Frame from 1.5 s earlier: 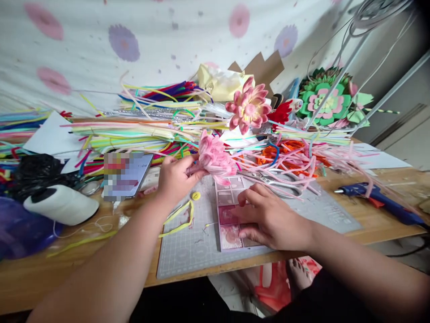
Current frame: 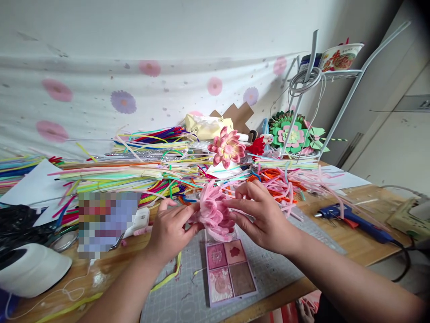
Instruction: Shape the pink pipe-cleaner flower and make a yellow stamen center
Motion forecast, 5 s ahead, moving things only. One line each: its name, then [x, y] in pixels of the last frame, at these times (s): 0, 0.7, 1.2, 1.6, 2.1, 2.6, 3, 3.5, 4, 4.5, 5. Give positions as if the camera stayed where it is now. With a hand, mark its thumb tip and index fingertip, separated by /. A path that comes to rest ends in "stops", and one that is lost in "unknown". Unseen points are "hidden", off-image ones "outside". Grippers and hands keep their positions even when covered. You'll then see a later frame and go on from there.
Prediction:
pink pipe-cleaner flower: [216, 212] [206, 195] [202, 194] [214, 207] [216, 211] [218, 213] [210, 202] [211, 202] [216, 211] [221, 218] [222, 221]
left hand: [201, 218]/[201, 211] [195, 209]/[192, 206] [194, 208]/[193, 198] [198, 214]/[200, 205] [198, 218]/[199, 216] [198, 218]/[199, 212] [193, 211]/[195, 199] [192, 211]/[194, 201] [196, 214]/[197, 210] [202, 219]/[205, 212] [200, 218]/[204, 210]
right hand: [233, 212]/[222, 205] [229, 271]/[223, 255] [222, 293]/[222, 275] [236, 212]/[224, 206] [228, 219]/[222, 219] [229, 212]/[224, 210] [228, 259]/[225, 246] [222, 306]/[213, 274] [236, 214]/[226, 209] [233, 219]/[229, 220] [232, 219]/[230, 216]

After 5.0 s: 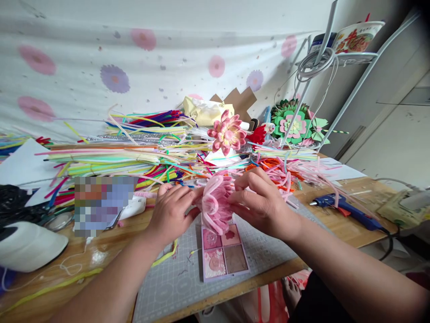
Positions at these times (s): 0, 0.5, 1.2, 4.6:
pink pipe-cleaner flower: [218, 203] [204, 177] [209, 187] hidden
left hand: [195, 200]/[200, 192] [193, 188]/[190, 180] [194, 194]/[196, 188] unknown
right hand: [228, 200]/[226, 197] [218, 259]/[216, 237] [218, 198]/[215, 194] [226, 224]/[227, 214]

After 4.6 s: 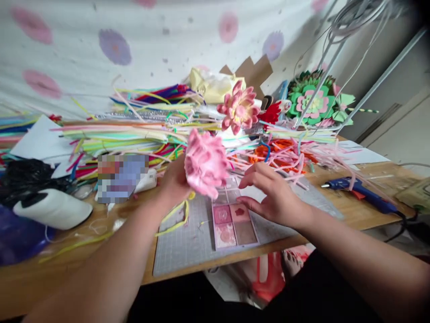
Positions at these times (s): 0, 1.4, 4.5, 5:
right hand: [236, 204]/[237, 195] [241, 187]/[236, 172] [244, 185]/[235, 179] [242, 174]/[238, 179]

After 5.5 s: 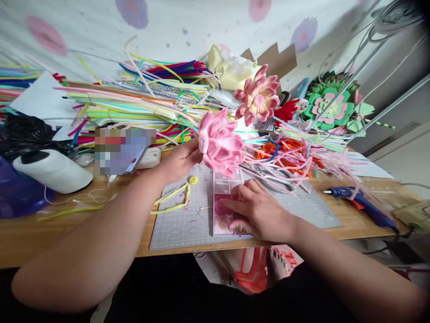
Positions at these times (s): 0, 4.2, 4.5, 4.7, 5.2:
pink pipe-cleaner flower: [220, 143] [228, 168] [229, 171] [219, 148] [220, 146]
left hand: [208, 152]/[212, 151] [215, 169]/[210, 173] [217, 170]/[210, 173] [209, 154]/[203, 160] [206, 151]/[204, 155]
right hand: [228, 227]/[222, 204] [246, 182]/[243, 183] [247, 183]/[249, 185] [237, 202]/[237, 193] [216, 235]/[215, 200]

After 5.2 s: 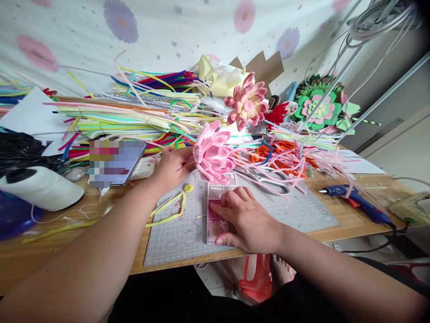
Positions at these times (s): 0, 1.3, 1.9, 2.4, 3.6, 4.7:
pink pipe-cleaner flower: [214, 153] [221, 178] [209, 153] [218, 173] [220, 179] [215, 177]
left hand: [200, 160]/[199, 163] [207, 174]/[209, 173] [194, 158]/[190, 162] [204, 171]/[201, 174] [206, 169]/[198, 181] [204, 160]/[206, 177]
right hand: [214, 247]/[212, 208] [240, 187]/[234, 190] [218, 247]/[225, 230] [241, 185]/[239, 191] [241, 185]/[238, 187] [243, 180]/[240, 191]

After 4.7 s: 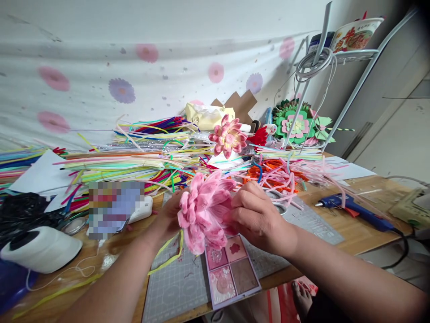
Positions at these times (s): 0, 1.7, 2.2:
right hand: [230, 214]/[230, 224] [234, 213]/[225, 198] [223, 198]/[219, 198]

